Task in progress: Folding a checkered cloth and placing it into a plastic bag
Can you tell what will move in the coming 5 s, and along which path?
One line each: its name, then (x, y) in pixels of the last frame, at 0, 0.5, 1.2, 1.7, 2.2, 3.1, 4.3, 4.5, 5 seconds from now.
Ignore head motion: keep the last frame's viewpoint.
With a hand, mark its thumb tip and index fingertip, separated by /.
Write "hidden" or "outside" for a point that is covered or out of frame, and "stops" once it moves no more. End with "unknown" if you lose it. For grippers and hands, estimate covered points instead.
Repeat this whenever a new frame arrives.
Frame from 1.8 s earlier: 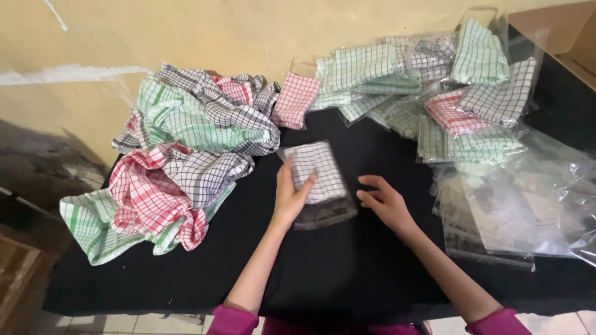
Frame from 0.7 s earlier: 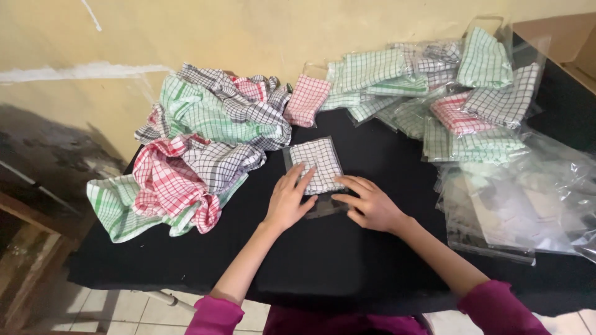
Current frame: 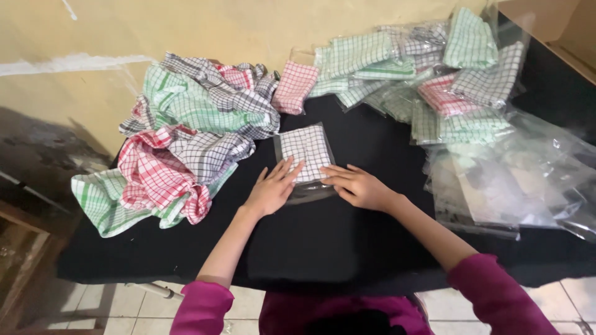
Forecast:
bagged black-and-white checkered cloth: (306, 160) (323, 172) (342, 130) (399, 91) (404, 97) stops
black-and-white checkered cloth: (240, 99) (240, 99) (240, 99) (240, 99) (240, 99) (252, 107) (343, 135) (343, 135) (348, 132)
left hand: (292, 186)/(303, 165) (314, 204)/(320, 189) (299, 173)/(298, 163) (297, 179)/(298, 173) (292, 167)/(294, 164) (255, 104)/(258, 96) (288, 125)/(292, 117) (286, 129)/(282, 116) (255, 127)/(262, 108)
right hand: (336, 189)/(324, 183) (345, 197)/(341, 175) (366, 133)/(358, 133) (423, 75)/(422, 72) (360, 185)/(352, 167) (362, 184)/(352, 168) (411, 146)/(408, 132) (421, 121)/(419, 111) (437, 110)/(436, 97)

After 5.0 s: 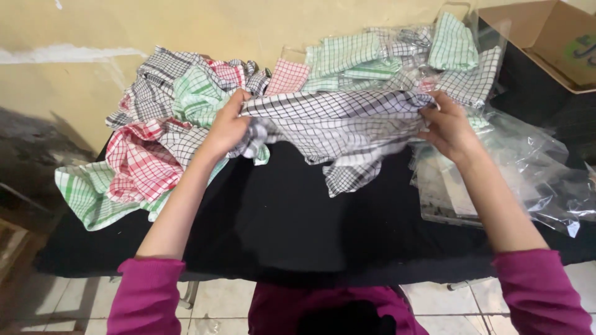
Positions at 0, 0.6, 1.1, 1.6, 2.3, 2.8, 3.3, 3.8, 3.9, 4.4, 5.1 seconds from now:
bagged black-and-white checkered cloth: (408, 82) (408, 82) (408, 82) (408, 82) (408, 82) (408, 82) (408, 82) (408, 82) (408, 82) (408, 82) (436, 40)
black-and-white checkered cloth: (337, 128) (328, 168) (320, 106) (317, 128) (321, 145) (325, 157) (326, 187) (325, 185) (327, 185) (330, 184) (329, 179)
left hand: (247, 122)/(254, 104) (266, 158)/(263, 147) (258, 104)/(256, 96) (260, 178)/(265, 153) (266, 208)/(274, 190) (239, 220)/(245, 219) (243, 190)/(251, 182) (236, 143)/(235, 122) (231, 139)/(231, 126) (231, 133)/(220, 117) (256, 145)/(249, 129)
right hand: (421, 110)/(420, 97) (401, 143)/(398, 144) (403, 80)/(409, 73) (389, 160)/(386, 139) (372, 194)/(362, 162) (413, 215)/(409, 202) (415, 184)/(405, 182) (383, 188)/(377, 169) (382, 190)/(377, 169) (398, 154)/(397, 139) (459, 52)/(471, 36)

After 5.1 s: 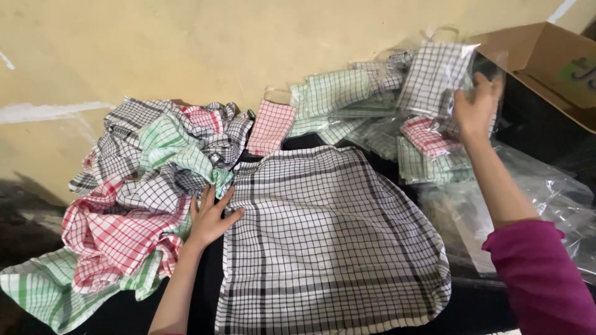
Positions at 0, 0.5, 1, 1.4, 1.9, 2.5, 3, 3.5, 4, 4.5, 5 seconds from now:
bagged black-and-white checkered cloth: (436, 79) (425, 102) stops
black-and-white checkered cloth: (331, 242) (324, 244) (330, 235) (325, 241) (327, 251) (325, 244) (325, 233) (321, 215) (318, 210) (317, 213) (318, 218)
left hand: (244, 209)/(234, 187) (239, 196)/(245, 180) (254, 193)/(242, 173) (261, 282)/(261, 267) outside outside/(233, 326) (212, 289)/(219, 284) (216, 228)/(219, 238) (220, 224)/(217, 231) (220, 265)/(203, 241) (215, 283)/(209, 253)
right hand: (463, 92)/(474, 74) (356, 167)/(353, 157) (392, 148)/(390, 132) (412, 277)/(404, 267) (452, 308)/(437, 294) (451, 299)/(445, 289) (449, 249)/(456, 241) (416, 204)/(431, 197) (401, 197)/(416, 192) (423, 232)/(428, 205) (434, 242)/(428, 236)

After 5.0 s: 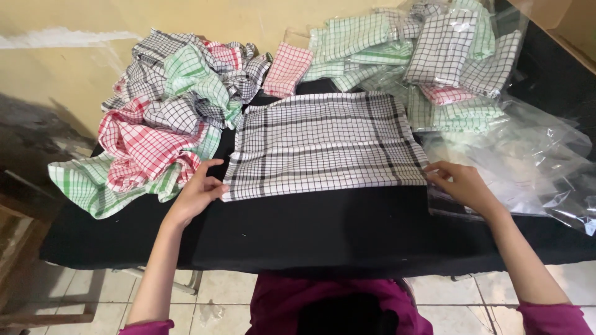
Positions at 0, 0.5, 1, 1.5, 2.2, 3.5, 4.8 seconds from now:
black-and-white checkered cloth: (324, 146) (326, 161) (329, 162) (329, 159) (327, 169) (323, 179) (327, 178)
left hand: (228, 187)/(225, 164) (227, 203)/(229, 184) (241, 174)/(238, 165) (239, 161)/(238, 152) (256, 121)/(251, 116) (219, 180)/(224, 184) (234, 151)/(235, 151)
right hand: (430, 178)/(425, 173) (436, 199)/(428, 194) (418, 167)/(415, 154) (409, 158)/(410, 143) (384, 119)/(383, 111) (418, 193)/(421, 184) (410, 156)/(410, 150)

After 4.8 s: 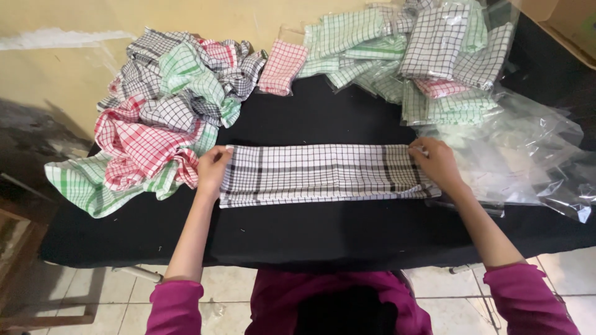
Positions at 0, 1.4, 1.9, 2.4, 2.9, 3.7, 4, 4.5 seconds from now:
black-and-white checkered cloth: (326, 174) (325, 159) (326, 159) (326, 159) (323, 158) (298, 160) stops
left hand: (232, 149)/(232, 149) (234, 170)/(228, 161) (232, 182)/(235, 171) (231, 188)/(236, 182) (283, 178)/(288, 174) (335, 147)/(335, 138) (340, 150)/(347, 134) (335, 154)/(335, 133)
right hand: (409, 150)/(409, 144) (406, 181)/(403, 165) (416, 174)/(415, 169) (414, 180)/(415, 173) (400, 165)/(417, 153) (343, 171)/(336, 162) (342, 168)/(334, 163) (363, 144)/(363, 138)

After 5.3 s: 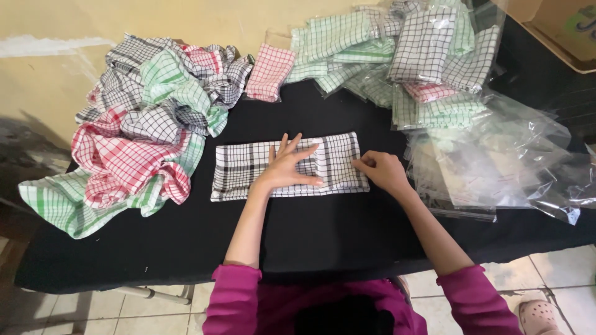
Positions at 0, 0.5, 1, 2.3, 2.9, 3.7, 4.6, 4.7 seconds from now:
black-and-white checkered cloth: (290, 167) (291, 168) (288, 166) (268, 168) (265, 169) (269, 169) (335, 157) (336, 158)
left hand: (323, 188)/(317, 148) (330, 188)/(323, 149) (329, 184)/(321, 151) (283, 165)/(278, 171) (280, 151)/(273, 146) (277, 145)/(278, 149) (286, 144)/(281, 142) (286, 149)/(282, 146)
right hand: (353, 165)/(361, 164) (360, 163)/(365, 165) (349, 176)/(359, 168) (317, 194)/(305, 179) (315, 198)/(302, 184) (316, 173)/(312, 167) (343, 167)/(351, 139) (349, 165)/(352, 145)

